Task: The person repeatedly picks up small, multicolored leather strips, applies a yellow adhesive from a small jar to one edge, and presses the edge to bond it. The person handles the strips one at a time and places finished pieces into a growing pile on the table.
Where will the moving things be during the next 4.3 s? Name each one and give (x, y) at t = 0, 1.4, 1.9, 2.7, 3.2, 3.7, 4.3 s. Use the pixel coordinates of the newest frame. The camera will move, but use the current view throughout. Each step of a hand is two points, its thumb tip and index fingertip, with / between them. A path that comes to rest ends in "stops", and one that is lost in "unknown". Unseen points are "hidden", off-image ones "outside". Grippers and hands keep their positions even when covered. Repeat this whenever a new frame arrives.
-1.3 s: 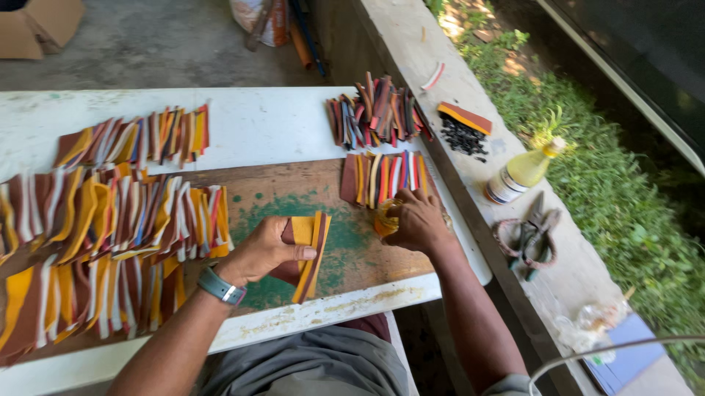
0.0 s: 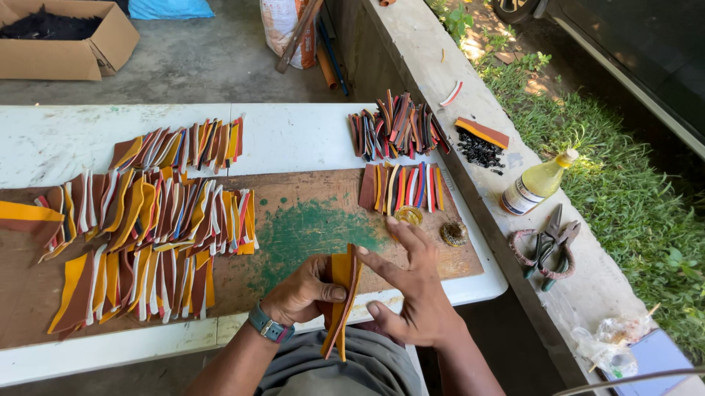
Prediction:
yellow and brown leather strip bunch: (342, 295) (333, 278) (335, 278) (341, 285) (333, 293) (332, 295) (326, 291)
left hand: (342, 291)/(350, 280) (336, 273)/(340, 263) (336, 273)/(340, 265) (342, 282)/(347, 270) (331, 287)/(340, 274) (330, 290)/(339, 276) (326, 286)/(335, 272)
right hand: (371, 312)/(365, 257) (414, 237)/(414, 220) (407, 235)/(410, 219) (367, 313)/(353, 262) (364, 305)/(356, 256) (360, 322)/(349, 277) (365, 332)/(351, 291)

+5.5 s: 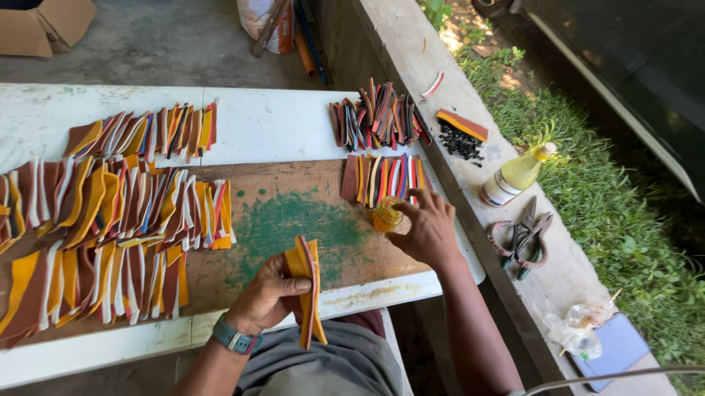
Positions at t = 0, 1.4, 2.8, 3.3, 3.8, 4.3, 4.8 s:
yellow and brown leather strip bunch: (306, 288) (322, 282) (310, 256) (312, 267) (307, 264) (297, 255) (304, 254)
left hand: (306, 282)/(310, 269) (322, 277)/(326, 266) (317, 266)/(318, 252) (320, 279)/(323, 266) (311, 274)/(313, 258) (301, 266)/(305, 254) (307, 263)/(313, 251)
right hand: (390, 236)/(395, 205) (353, 329)/(333, 275) (330, 288)/(359, 233) (335, 320)/(340, 258) (335, 327)/(333, 275) (393, 234)/(393, 220) (352, 306)/(338, 259)

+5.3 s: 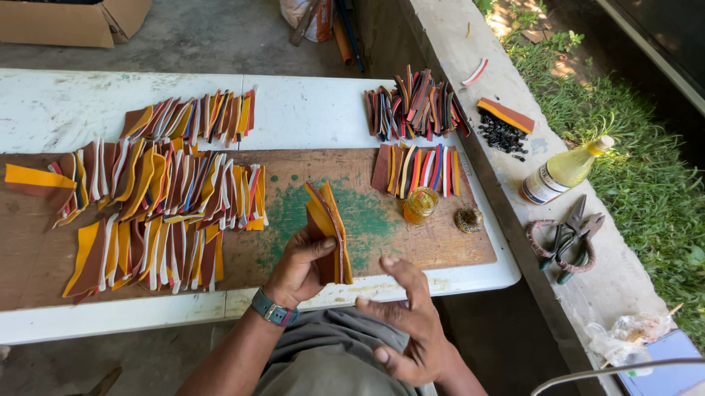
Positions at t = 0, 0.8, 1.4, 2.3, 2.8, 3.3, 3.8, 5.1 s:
yellow and brown leather strip bunch: (329, 233) (336, 252) (340, 259) (343, 234) (344, 238) (348, 255) (333, 246) (343, 268)
left hand: (329, 242)/(336, 228) (335, 259)/(343, 243) (347, 267)/(353, 253) (342, 250)/(349, 235) (346, 253)/(355, 237) (352, 266)/(357, 253) (341, 254)/(347, 245) (338, 271)/(349, 253)
right hand: (373, 351)/(358, 302) (361, 313)/(358, 269) (367, 307)/(360, 260) (419, 225)/(423, 203) (400, 301)/(392, 254) (373, 288)/(366, 241) (372, 318)/(355, 275) (370, 293)/(368, 246)

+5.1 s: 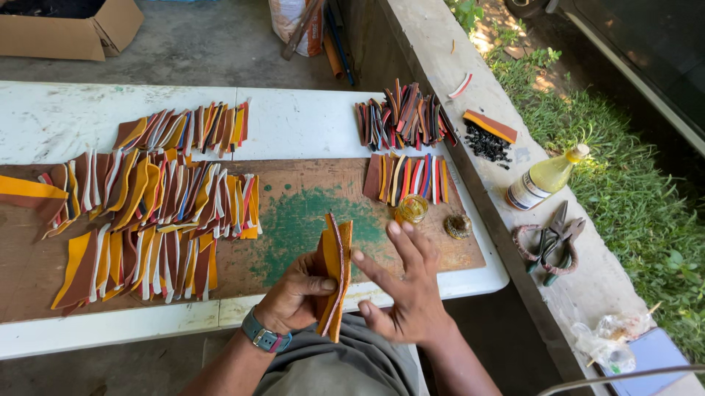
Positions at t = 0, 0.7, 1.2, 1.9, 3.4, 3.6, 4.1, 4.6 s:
yellow and brown leather strip bunch: (335, 275) (353, 183) (369, 174) (362, 178) stops
yellow, brown and white leather strip bunch: (77, 271) (77, 271) (77, 271) (77, 271) (326, 245) (330, 241) (326, 251) (344, 253)
left hand: (330, 280)/(341, 261) (358, 190)/(355, 176) (369, 184)/(350, 163) (333, 266)/(315, 237) (310, 270)/(308, 263) (324, 275)/(323, 266) (326, 267)/(326, 250) (325, 256)/(323, 258)
right hand: (362, 300)/(359, 254) (451, 234)/(463, 216) (439, 239)/(453, 219) (448, 240)/(460, 223) (324, 260)/(374, 217) (329, 258)/(379, 216) (335, 258)/(374, 212) (419, 231)/(421, 205)

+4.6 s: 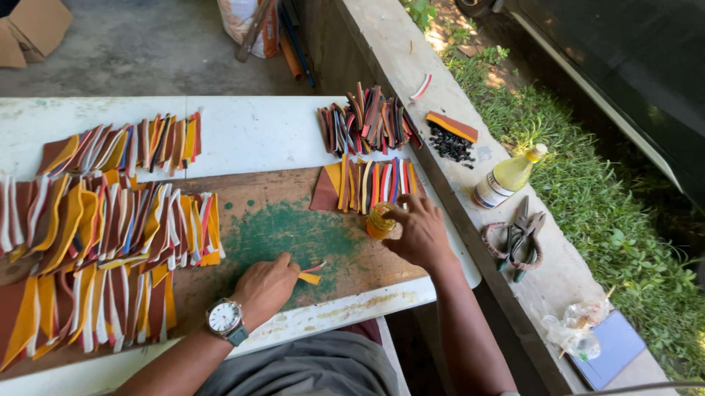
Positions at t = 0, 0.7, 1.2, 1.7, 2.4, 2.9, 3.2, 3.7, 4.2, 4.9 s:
yellow, brown and white leather strip bunch: (308, 274) (290, 273) (309, 299) (305, 305) (301, 295) (306, 291) (308, 298) (307, 301) stops
left hand: (288, 279)/(286, 281) (287, 268)/(286, 263) (310, 296)/(317, 277) (304, 298)/(312, 274) (291, 293)/(301, 267) (299, 286)/(308, 264) (303, 291)/(311, 264) (301, 292)/(311, 267) (302, 297)/(311, 268) (301, 301)/(313, 273)
right hand: (385, 244)/(385, 216) (388, 258)/(387, 229) (358, 314)/(345, 267) (336, 322)/(326, 281) (386, 243)/(387, 223) (374, 247)/(382, 223) (343, 293)/(347, 244) (336, 323)/(327, 272) (338, 305)/(337, 265) (337, 322)/(332, 276)

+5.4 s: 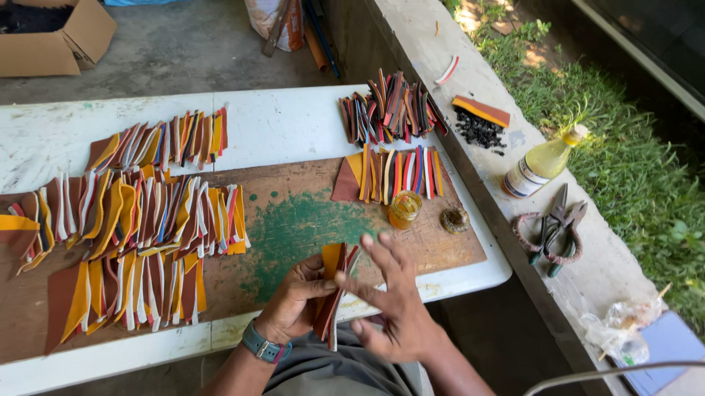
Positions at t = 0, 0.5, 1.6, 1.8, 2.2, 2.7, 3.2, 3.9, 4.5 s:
yellow, brown and white leather strip bunch: (333, 290) (333, 284) (327, 279) (329, 284) (330, 282) (329, 276) (326, 279) (321, 280) (316, 254)
left hand: (334, 280)/(341, 259) (326, 276)/(336, 254) (322, 273)/(331, 254) (327, 276)/(336, 260) (327, 272)/(335, 257) (326, 269)/(334, 250) (323, 274)/(331, 252) (322, 276)/(329, 263) (315, 249)/(315, 237)
right hand: (355, 322)/(342, 276) (374, 270)/(386, 229) (393, 272)/(396, 224) (366, 303)/(364, 242) (358, 305)/(355, 257) (345, 330)/(338, 289) (353, 305)/(354, 261) (347, 329)/(343, 283) (338, 293)/(359, 252)

